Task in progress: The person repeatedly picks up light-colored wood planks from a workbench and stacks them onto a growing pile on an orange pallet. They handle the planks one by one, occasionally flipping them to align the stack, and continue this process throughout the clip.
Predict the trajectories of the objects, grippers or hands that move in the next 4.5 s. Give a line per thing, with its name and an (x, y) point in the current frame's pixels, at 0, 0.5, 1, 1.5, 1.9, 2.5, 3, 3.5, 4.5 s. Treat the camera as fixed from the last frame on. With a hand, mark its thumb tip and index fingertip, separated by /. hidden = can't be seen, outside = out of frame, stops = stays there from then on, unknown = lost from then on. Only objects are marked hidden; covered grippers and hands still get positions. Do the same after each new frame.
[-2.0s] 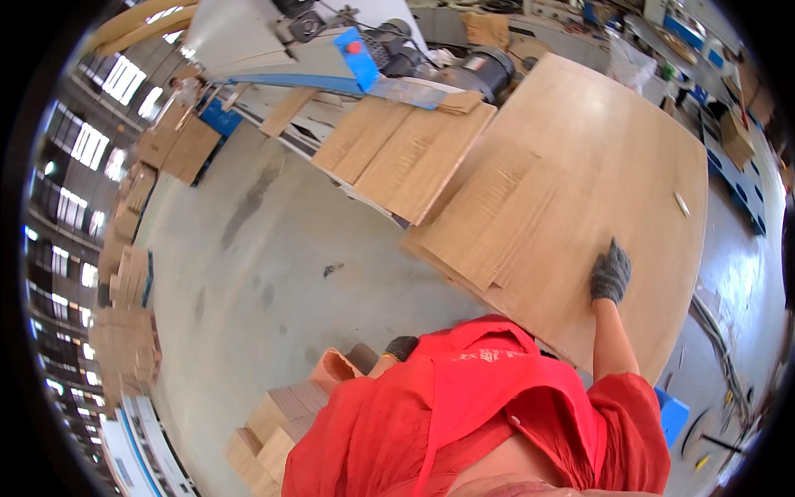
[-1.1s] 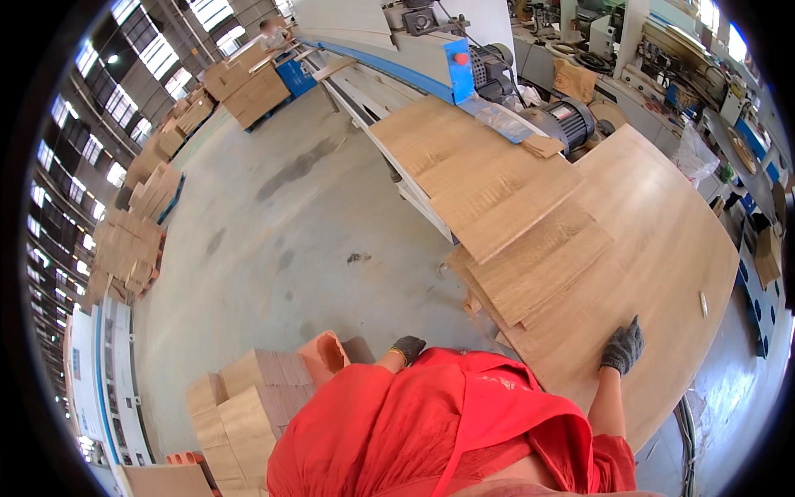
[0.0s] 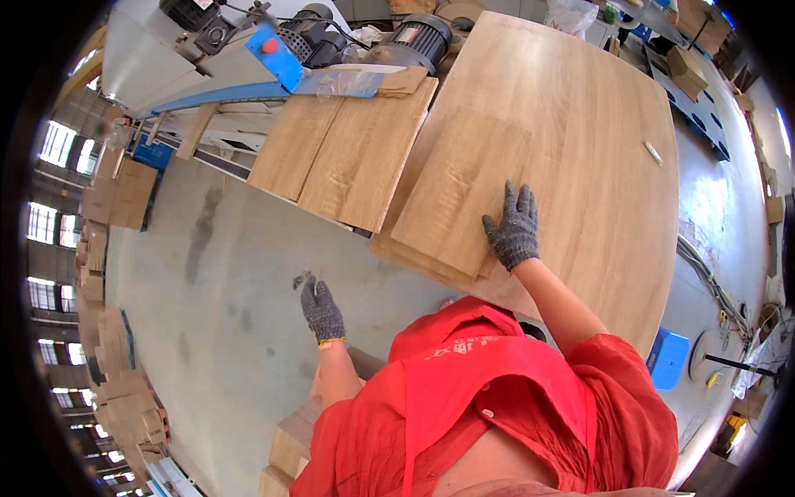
stack of light wood planks: (462, 193) (470, 188) (460, 199) (476, 196) (564, 241) (624, 278) (642, 308) (647, 294) (683, 299)
light wood plank: (368, 152) (375, 156) (461, 195) hidden hidden hidden hidden hidden hidden
left hand: (319, 285)/(310, 279) (305, 276)/(298, 268) (301, 261)/(289, 253) (456, 226)/(431, 211) (558, 291)/(530, 268) (592, 189)/(563, 171) (604, 255)/(579, 225) (555, 253)/(556, 216) (695, 296)/(685, 285)
right hand: (489, 218)/(515, 185) (395, 170)/(406, 157) (498, 225)/(524, 204) (502, 227)/(534, 208) (595, 261)/(606, 234) (650, 326)/(651, 319) (670, 328)/(673, 320) (650, 333)/(688, 290) (689, 286)/(667, 279)

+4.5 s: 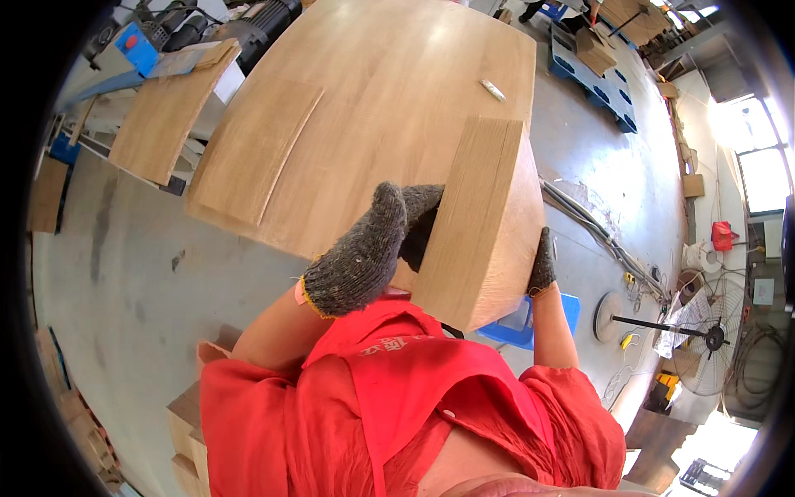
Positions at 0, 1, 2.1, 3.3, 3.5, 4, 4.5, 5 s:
stack of light wood planks: (482, 221) (199, 429) (169, 434) (177, 454) stops
light wood plank: hidden outside outside outside outside outside outside (212, 487)
left hand: (388, 176)/(458, 194) (204, 432)/(201, 419) (201, 450)/(210, 471) (203, 447)/(211, 463) (249, 483)/outside (322, 485)/(328, 484) (246, 492)/(241, 488) (237, 469)/(239, 462)
right hand: (545, 228)/(516, 222) (233, 291)/(250, 285) (168, 388)/(174, 378) (206, 395)/(206, 392) (218, 382)/(218, 381) (241, 426)/(244, 419) (243, 486)/(251, 483) (192, 461)/(199, 460)

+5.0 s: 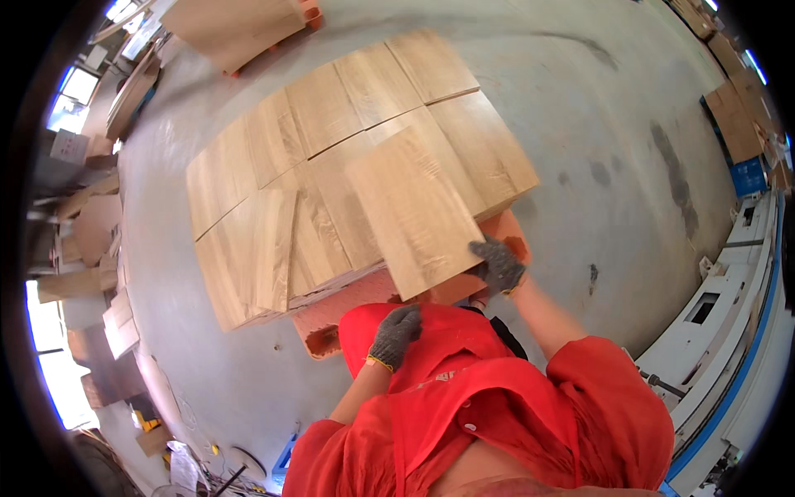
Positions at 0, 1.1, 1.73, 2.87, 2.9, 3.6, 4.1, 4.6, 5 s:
light wood plank: (416, 211) (478, 151) (477, 151) hidden hidden hidden hidden hidden hidden
light wood plank: hidden hidden hidden outside outside outside (595, 496) outside hidden
left hand: (416, 313)/(420, 309) (432, 325)/(427, 320) (424, 306)/(421, 304) (489, 359)/(483, 359) (493, 368)/(488, 366) (518, 409)/(521, 401) (528, 393)/(529, 386) (558, 454)/(562, 447) (548, 492)/(560, 475)
right hand: (472, 245)/(461, 235) (527, 180)/(531, 175) (533, 213)/(531, 207) (516, 474)/(531, 479) (521, 484)/(534, 490) (584, 493)/(569, 496) (583, 494)/(580, 496) outside outside

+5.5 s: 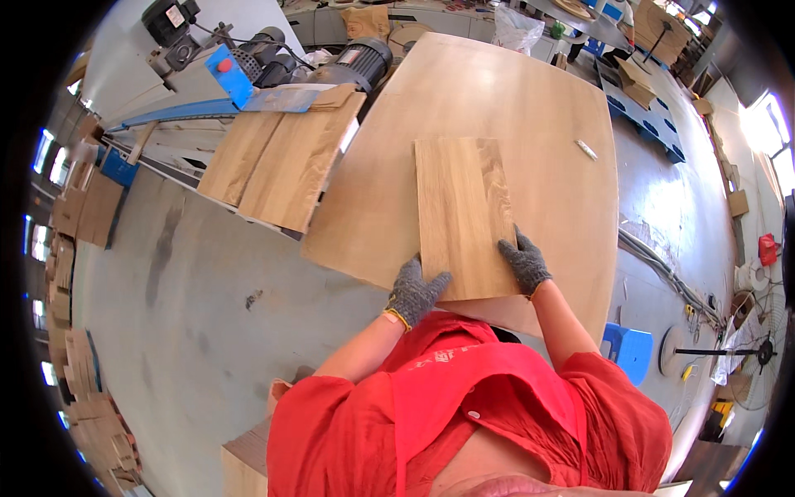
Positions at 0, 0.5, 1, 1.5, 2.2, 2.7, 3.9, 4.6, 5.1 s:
stack of light wood planks: (467, 219) (537, 268) (562, 273) (588, 277) (546, 266) (476, 270) (493, 277) (521, 261) (518, 261)
left hand: (447, 275)/(431, 258) (518, 298)/(516, 282) (468, 292)/(465, 282) (478, 285)/(475, 268) (504, 233)/(473, 220) (438, 308)/(417, 310) (460, 303)/(448, 296) (473, 307)/(429, 255) (473, 313)/(423, 261)
right hand: (500, 242)/(509, 225) (612, 254)/(615, 245) (624, 298)/(613, 301) (636, 293)/(627, 306) (612, 267)/(600, 271) (544, 243)/(555, 236) (559, 263)/(563, 244) (594, 268)/(608, 226) (587, 283)/(598, 251)

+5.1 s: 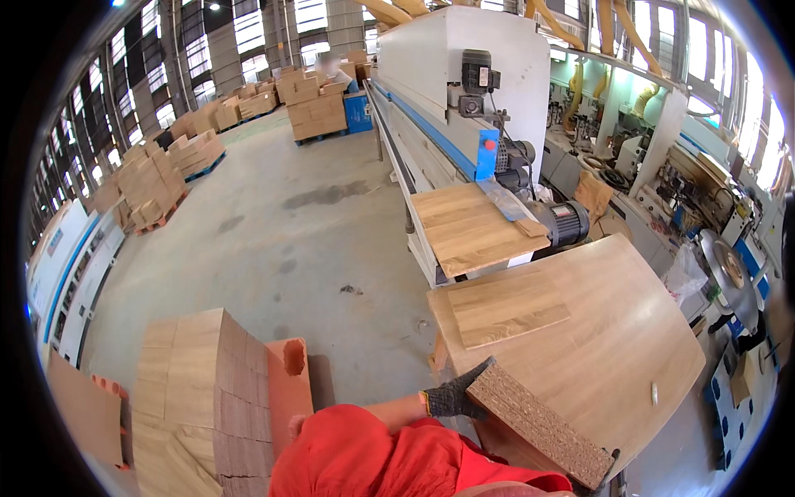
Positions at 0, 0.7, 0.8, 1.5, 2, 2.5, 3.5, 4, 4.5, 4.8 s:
stack of light wood planks: (539, 425) (536, 430) (537, 431) (537, 432) (515, 437) (443, 461) outside outside outside outside
left hand: (482, 419)/(490, 361) (478, 422)/(484, 366) (478, 421)/(484, 369) (473, 417)/(491, 378) (446, 439)/(457, 415) (378, 480)/(376, 463) outside outside outside outside
right hand: (567, 476)/(595, 453) (562, 480)/(587, 456) (563, 481)/(589, 457) (562, 483)/(603, 453) (588, 452)/(600, 435) (525, 439)/(533, 413) (413, 464)/(406, 453) (390, 443)/(383, 450) (383, 474)/(388, 475) outside

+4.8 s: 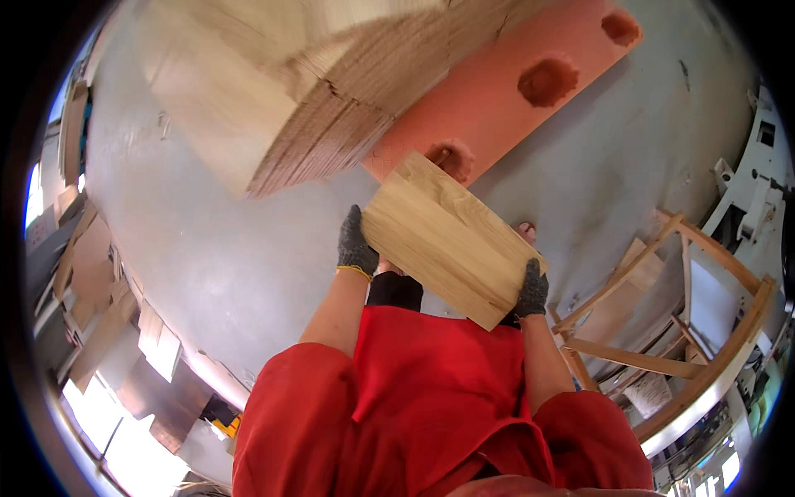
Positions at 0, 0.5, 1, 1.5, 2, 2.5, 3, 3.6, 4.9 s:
stack of light wood planks: (452, 240) (421, 195) (422, 196) (422, 194) (429, 192) (429, 192) (429, 192) hidden hidden
left hand: (354, 209)/(369, 207) (341, 169)/(355, 165) (330, 194)/(359, 188) (349, 188)/(374, 188) (355, 204)/(359, 207) (375, 267)/(373, 267) (514, 264)/(507, 266) (579, 171)/(575, 164) (681, 63)/(679, 60)
right hand: (531, 261)/(534, 254) (474, 220)/(487, 219) (473, 222)/(484, 219) (457, 224)/(462, 219) (472, 250)/(487, 236) (554, 311)/(549, 298) (602, 327)/(601, 312) (728, 321)/(728, 314) unknown

